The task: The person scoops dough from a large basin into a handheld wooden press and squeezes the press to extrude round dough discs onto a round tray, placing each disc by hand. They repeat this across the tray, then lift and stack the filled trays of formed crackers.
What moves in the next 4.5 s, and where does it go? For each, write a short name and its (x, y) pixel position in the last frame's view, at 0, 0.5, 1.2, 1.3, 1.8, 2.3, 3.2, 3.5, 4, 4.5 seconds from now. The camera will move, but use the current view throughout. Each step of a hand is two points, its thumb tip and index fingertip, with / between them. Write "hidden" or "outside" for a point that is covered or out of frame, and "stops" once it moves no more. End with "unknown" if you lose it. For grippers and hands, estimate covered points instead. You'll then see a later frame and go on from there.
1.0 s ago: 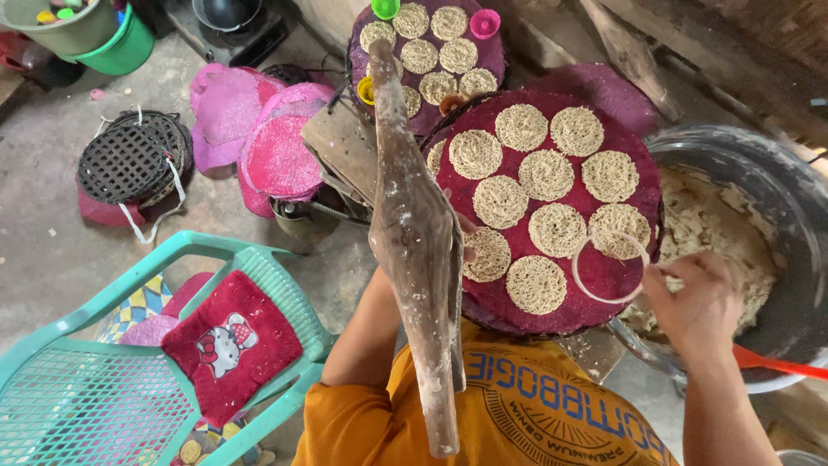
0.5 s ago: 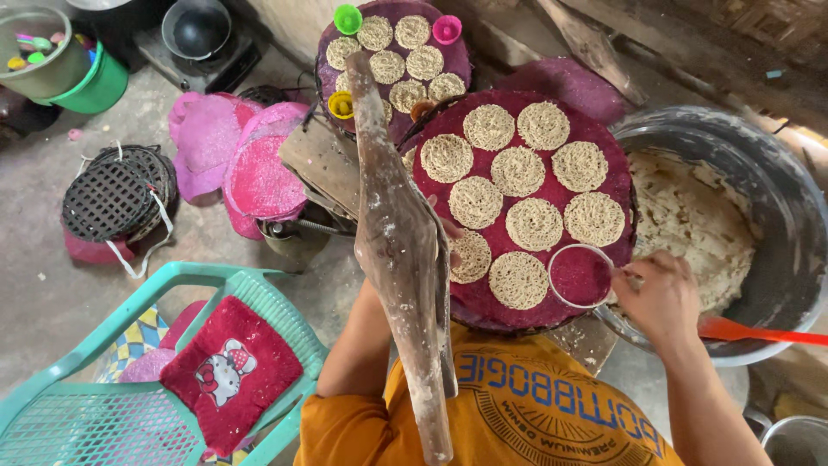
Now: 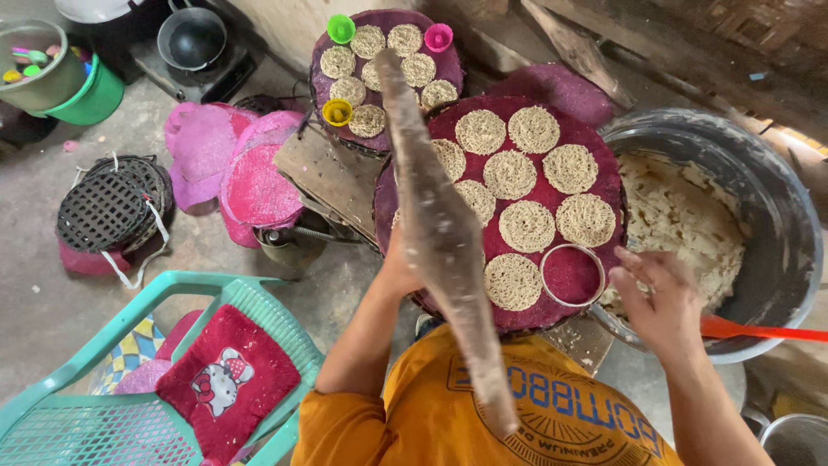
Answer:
wooden press plunger handle: (442, 238) (657, 247) (632, 253) (633, 245) (642, 276) (639, 275) (647, 425) (637, 423) (607, 414) (574, 361)
wooden press base with metal cylinder: (513, 276) (595, 256) (601, 274) (599, 265) (606, 288) (605, 287) (651, 283) stops
clear plastic ring mold: (572, 274) (572, 274) (572, 274) (572, 274) (572, 274) (572, 274) (577, 275) (571, 274) (471, 220) (266, 276)
left hand: (465, 258)/(462, 212) (538, 93)/(627, 87) (538, 99)/(593, 90) (539, 88)/(594, 76) (562, 125)/(610, 128) (559, 120)/(611, 127) (583, 320)/(597, 236) (570, 311)/(589, 232) (465, 269)/(448, 180) (240, 305)/(265, 264)
right hand: (612, 279)/(614, 258) (721, 313)/(622, 309) (683, 300)/(647, 335) (682, 293)/(654, 325) (695, 331)/(674, 362) (682, 332)/(667, 362) (625, 453)/(658, 452) (611, 456)/(647, 441) (622, 456)/(650, 439) (561, 387)/(588, 371)

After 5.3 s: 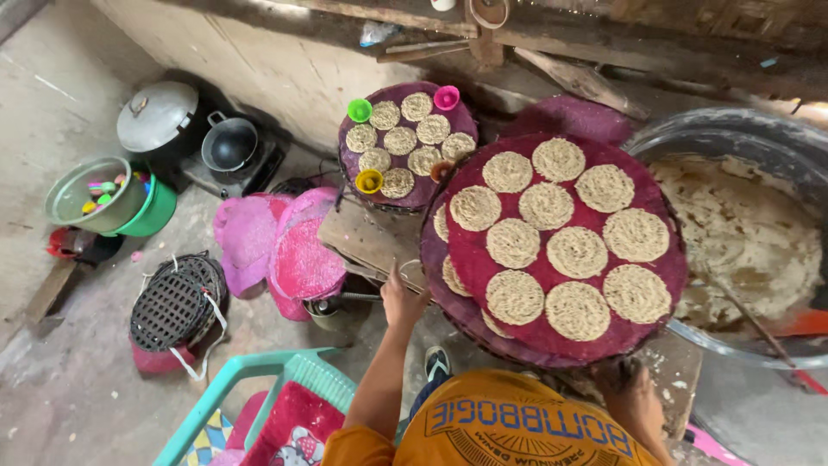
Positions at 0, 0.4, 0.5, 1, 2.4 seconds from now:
wooden press plunger handle: (621, 373) (621, 386) (620, 389) (620, 408) hidden
clear plastic ring mold: (413, 278) (423, 261) (426, 261) (418, 253) (418, 253)
stack of round trays with red cloth and dough discs: (554, 249) (554, 249) (554, 249) (552, 251) (380, 122)
left hand: (437, 282)/(392, 249) (446, 282)/(422, 230) (445, 280)/(425, 229) (449, 255)/(452, 223) (341, 167)/(321, 142)
right hand: (592, 364)/(633, 359) (613, 358)/(645, 359) (637, 357)/(648, 356) (741, 348)/(678, 319) (445, 66)/(471, 108)

